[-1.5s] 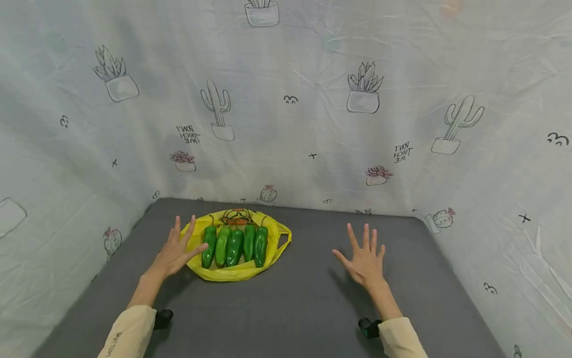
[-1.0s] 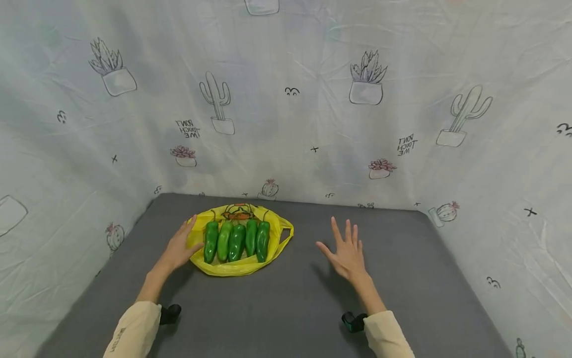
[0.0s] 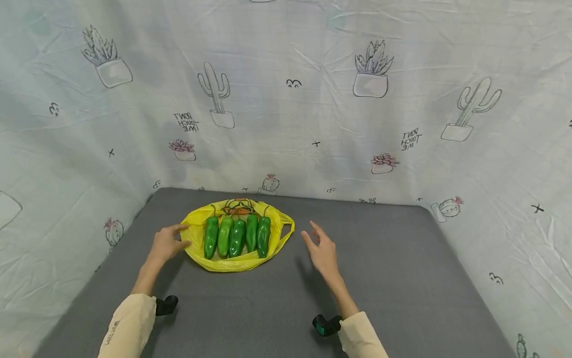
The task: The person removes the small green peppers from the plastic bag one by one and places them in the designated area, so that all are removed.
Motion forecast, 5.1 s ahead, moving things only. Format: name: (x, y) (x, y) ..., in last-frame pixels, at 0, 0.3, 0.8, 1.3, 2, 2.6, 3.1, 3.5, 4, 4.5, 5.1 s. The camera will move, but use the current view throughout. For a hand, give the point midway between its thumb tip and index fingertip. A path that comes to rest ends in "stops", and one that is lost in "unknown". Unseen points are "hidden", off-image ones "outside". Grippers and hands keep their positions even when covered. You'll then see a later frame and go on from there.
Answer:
small green pepper: (264, 237) (264, 237) (264, 237) (264, 237) (264, 233) (263, 232) (263, 233) (262, 232) (267, 223) (287, 212) (301, 212)
right hand: (304, 229) (289, 232) (264, 234) (254, 235) (260, 237) (256, 238) (259, 247) (259, 242) (264, 229) (287, 218) (300, 219)

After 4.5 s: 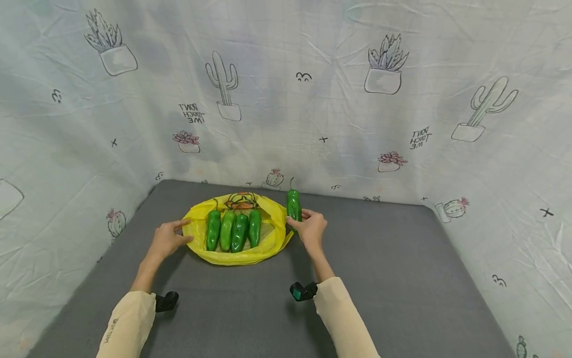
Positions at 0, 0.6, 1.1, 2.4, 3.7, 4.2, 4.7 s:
small green pepper: (294, 209) (307, 209) (310, 211) (310, 215) stops
right hand: (291, 214) (304, 215) (306, 219) (304, 226) (314, 203) (298, 208) (269, 220)

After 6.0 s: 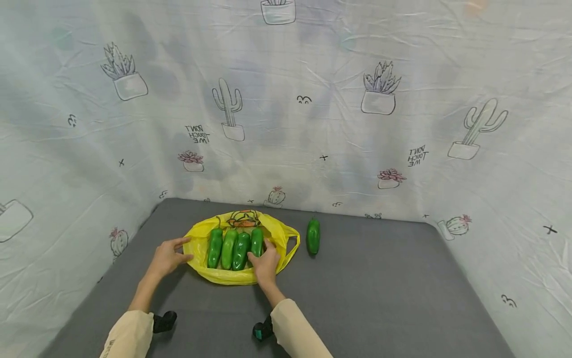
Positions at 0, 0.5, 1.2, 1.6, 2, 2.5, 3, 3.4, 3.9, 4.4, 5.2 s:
small green pepper: (256, 243) (257, 244) (257, 243) (257, 243) (259, 243) (260, 237) (257, 238) (260, 236) (270, 233) (282, 232) (314, 232)
right hand: (250, 246) (251, 245) (254, 248) (253, 248) (255, 250) (255, 244) (253, 243) (257, 240) (267, 238) (279, 236) (313, 238)

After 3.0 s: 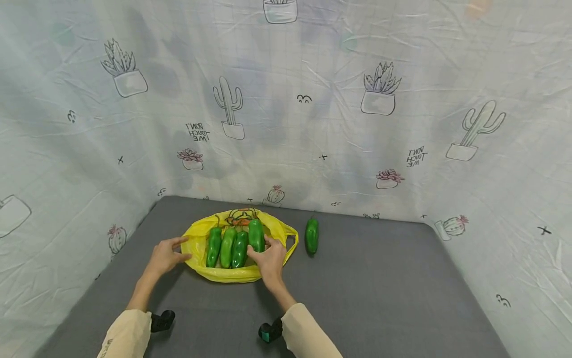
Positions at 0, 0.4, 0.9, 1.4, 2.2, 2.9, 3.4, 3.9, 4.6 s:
small green pepper: (256, 237) (259, 235) (269, 232) (281, 231) (313, 231) (335, 234) (338, 235) (332, 235) (329, 236)
right hand: (252, 241) (256, 239) (266, 236) (278, 235) (312, 237) (333, 239) (336, 240) (330, 239) (327, 241)

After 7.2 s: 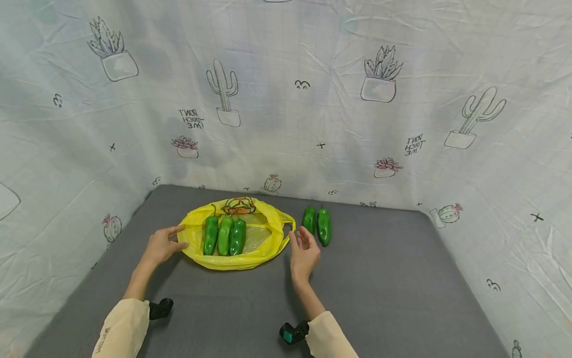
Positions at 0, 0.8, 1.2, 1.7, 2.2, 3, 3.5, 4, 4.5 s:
right hand: (293, 231) (252, 237) (243, 243) (233, 242) (231, 246) (236, 244) (234, 245) (238, 241) (238, 239)

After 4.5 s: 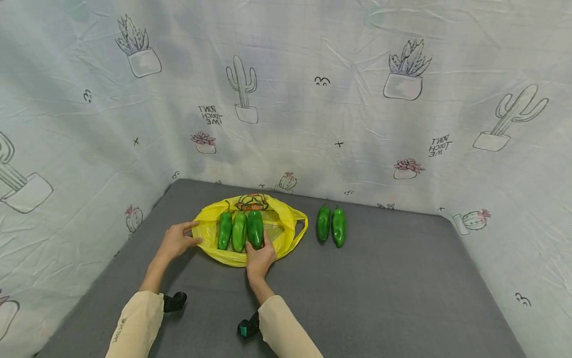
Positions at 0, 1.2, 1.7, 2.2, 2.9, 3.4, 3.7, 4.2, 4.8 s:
small green pepper: (256, 229) (275, 224) (292, 221) (308, 218) (343, 216) (364, 216) (370, 220) (369, 226) (362, 228)
right hand: (252, 236) (273, 233) (290, 231) (306, 226) (342, 224) (362, 224) (369, 228) (367, 235) (361, 235)

